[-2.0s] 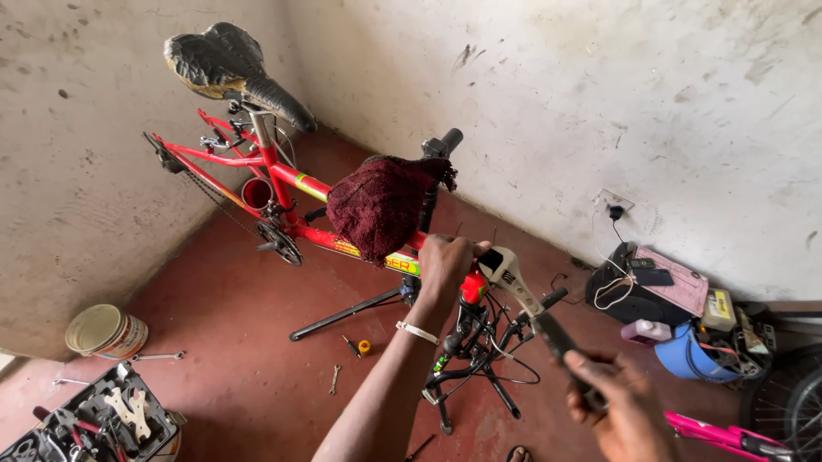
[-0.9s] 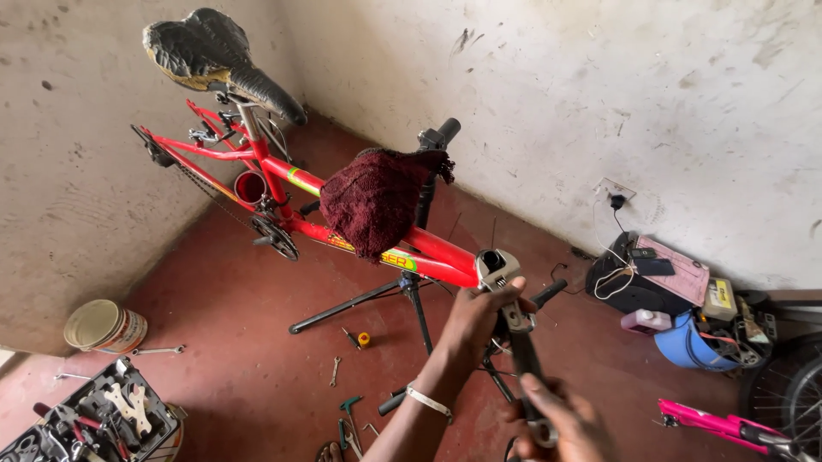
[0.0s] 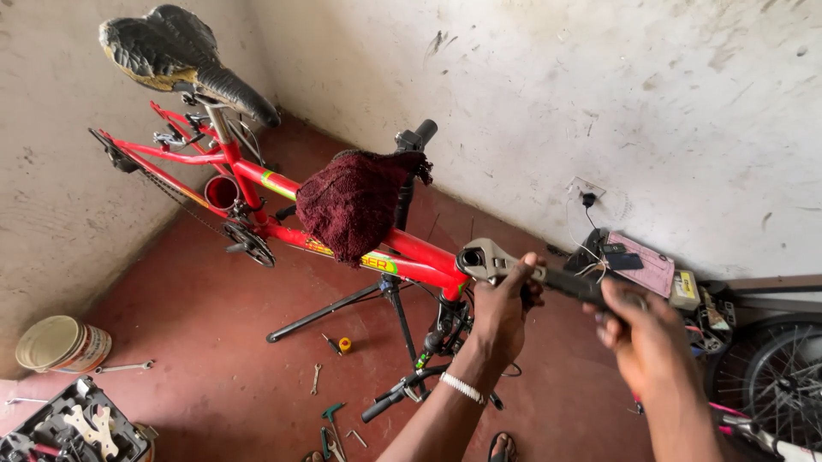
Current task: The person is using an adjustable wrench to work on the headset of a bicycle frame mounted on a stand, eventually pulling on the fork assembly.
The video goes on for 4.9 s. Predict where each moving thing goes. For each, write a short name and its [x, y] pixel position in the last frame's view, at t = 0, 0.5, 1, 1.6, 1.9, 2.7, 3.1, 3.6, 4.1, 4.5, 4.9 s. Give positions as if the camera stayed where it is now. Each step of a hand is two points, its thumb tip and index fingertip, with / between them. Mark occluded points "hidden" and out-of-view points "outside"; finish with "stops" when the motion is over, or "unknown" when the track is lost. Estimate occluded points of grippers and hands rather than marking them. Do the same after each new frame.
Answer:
adjustable wrench with black handle: [546, 276] [544, 311] [535, 248] [461, 211] [438, 232] [473, 357] [480, 360] [438, 341] [421, 311] [509, 349] [551, 300]
left hand: [529, 260]/[538, 265] [517, 282]/[541, 294] [518, 251]/[528, 269] [459, 334]/[473, 337] [387, 282]/[413, 290] [473, 308]/[492, 316] [487, 307]/[497, 320] [461, 302]/[464, 307] [451, 284]/[452, 289] [494, 300]/[494, 314] [520, 280]/[529, 293]
right hand: [609, 290]/[605, 288] [599, 350]/[603, 342] [591, 229]/[589, 235] [450, 159]/[440, 162] [363, 198]/[395, 183] [451, 443]/[438, 432] [501, 391]/[499, 379] [431, 356]/[413, 363] [407, 324]/[382, 324] [535, 396]/[512, 401] [619, 327]/[609, 331]

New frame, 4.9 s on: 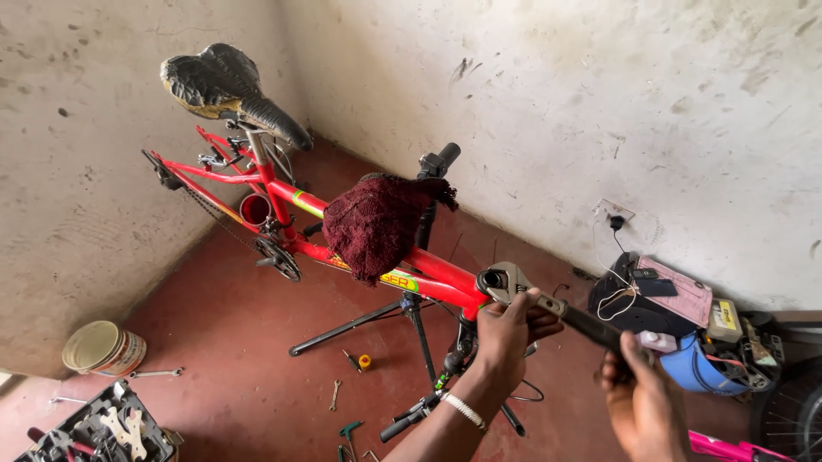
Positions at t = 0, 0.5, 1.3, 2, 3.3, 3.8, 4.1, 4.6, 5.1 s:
adjustable wrench with black handle: [563, 313] [564, 314] [464, 358] [509, 361] [498, 368] [482, 366] [541, 348] [568, 287] [527, 360]
left hand: [530, 292]/[539, 305] [536, 295]/[546, 309] [484, 307]/[488, 328] [499, 308]/[503, 320] [503, 313]/[511, 337] [490, 307]/[497, 325] [518, 306]/[524, 326] [534, 274]/[548, 284] [517, 306]/[532, 336]
right hand: [632, 342]/[623, 345] [640, 352]/[621, 345] [449, 402]/[439, 407] [529, 407]/[513, 426] [511, 421]/[489, 420] [484, 410]/[466, 408] [589, 397]/[579, 407] [652, 294]/[644, 291] [549, 421]/[535, 419]

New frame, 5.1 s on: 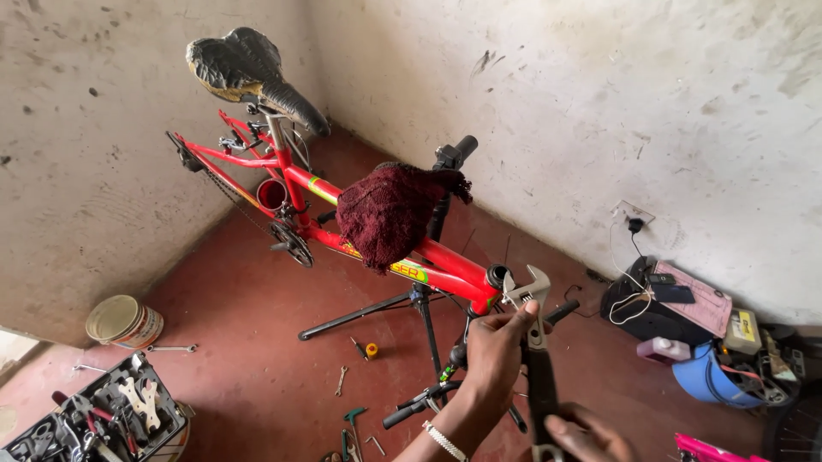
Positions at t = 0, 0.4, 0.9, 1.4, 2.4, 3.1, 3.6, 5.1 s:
adjustable wrench with black handle: [538, 359] [496, 362] [535, 364] [582, 302] [492, 364] [492, 362] [577, 322] [530, 364]
left hand: [532, 303]/[546, 335] [505, 306]/[512, 333] [520, 305]/[523, 331] [550, 281]/[564, 286] [502, 301]/[513, 334] [502, 302]/[510, 325] [548, 292]/[568, 307] [516, 306]/[530, 330]
right hand: [557, 423]/[543, 420] [501, 415]/[482, 404] [560, 418]/[542, 421] [652, 326]/[645, 320] [489, 422]/[469, 398] [487, 417]/[467, 409] [658, 366]/[636, 360] [548, 422]/[523, 425]

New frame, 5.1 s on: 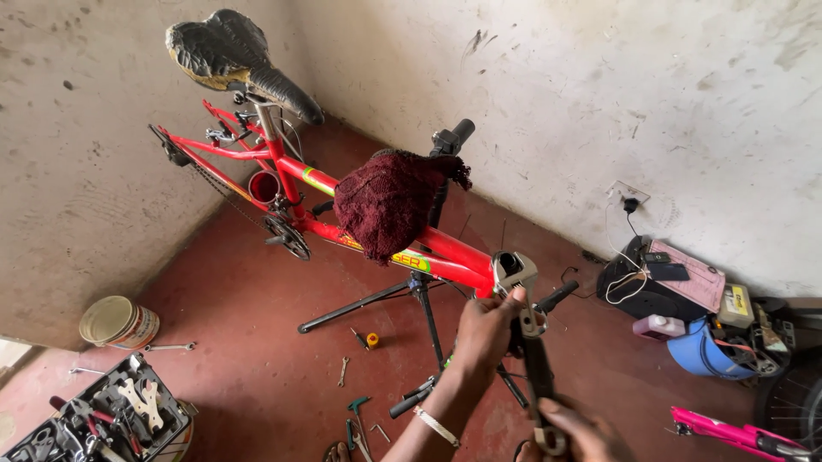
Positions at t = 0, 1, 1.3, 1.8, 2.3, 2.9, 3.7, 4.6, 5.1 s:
adjustable wrench with black handle: [533, 349] [580, 313] [531, 355] [504, 349] [584, 298] [568, 338] [519, 347] [576, 311] [511, 356]
left hand: [518, 292]/[532, 316] [555, 285]/[578, 293] [526, 294]/[547, 331] [508, 291]/[526, 327] [560, 276]/[581, 283] [549, 297]/[573, 313] [516, 294]/[537, 325] [556, 290]/[573, 305] [519, 303]/[532, 332]
right hand: [552, 405]/[528, 409] [661, 355]/[647, 361] [554, 415]/[522, 418] [503, 408]/[479, 406] [660, 339]/[648, 333] [620, 400]/[598, 412] [533, 412]/[509, 421] [652, 355]/[634, 358] [510, 416]/[492, 426]

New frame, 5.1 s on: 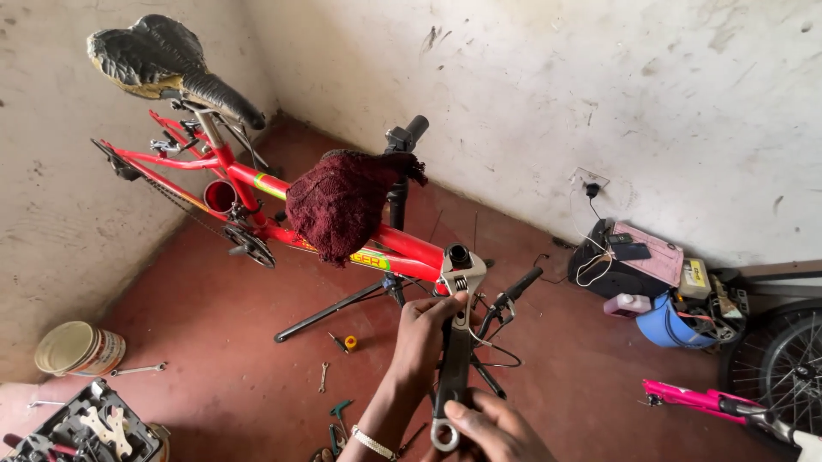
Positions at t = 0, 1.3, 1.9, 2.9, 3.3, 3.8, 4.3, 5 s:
adjustable wrench with black handle: [456, 349] [505, 329] [438, 336] [532, 250] [516, 321] [461, 341] [461, 337] [530, 283]
left hand: [459, 296]/[473, 323] [482, 286]/[499, 307] [450, 282]/[458, 307] [507, 244]/[517, 239] [503, 296]/[517, 305] [464, 288]/[478, 315] [462, 282]/[474, 305] [501, 259]/[521, 267]
right hand: [458, 408]/[442, 420] [558, 399]/[542, 409] [439, 402]/[426, 427] [620, 312]/[601, 297] [583, 358]/[576, 377] [463, 406]/[456, 432] [471, 397]/[457, 417] [610, 326]/[600, 327]

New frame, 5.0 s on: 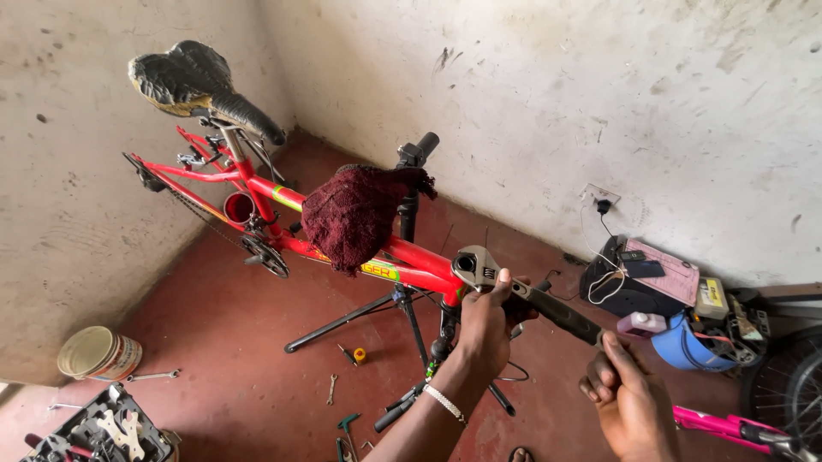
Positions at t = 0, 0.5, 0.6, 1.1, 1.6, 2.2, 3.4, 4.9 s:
adjustable wrench with black handle: [533, 298] [527, 261] [527, 256] [531, 310] [480, 354] [519, 325] [528, 261] [485, 353]
left hand: [504, 273]/[524, 281] [494, 254]/[503, 263] [496, 252]/[492, 270] [501, 287]/[526, 294] [469, 300]/[490, 327] [491, 291]/[512, 304] [504, 258]/[520, 258] [467, 305]/[485, 327]
right hand: [612, 342]/[603, 343] [596, 254]/[594, 262] [596, 244]/[593, 250] [600, 333]/[592, 342] [501, 397]/[475, 407] [571, 367]/[560, 384] [599, 253]/[595, 261] [515, 419]/[491, 435]

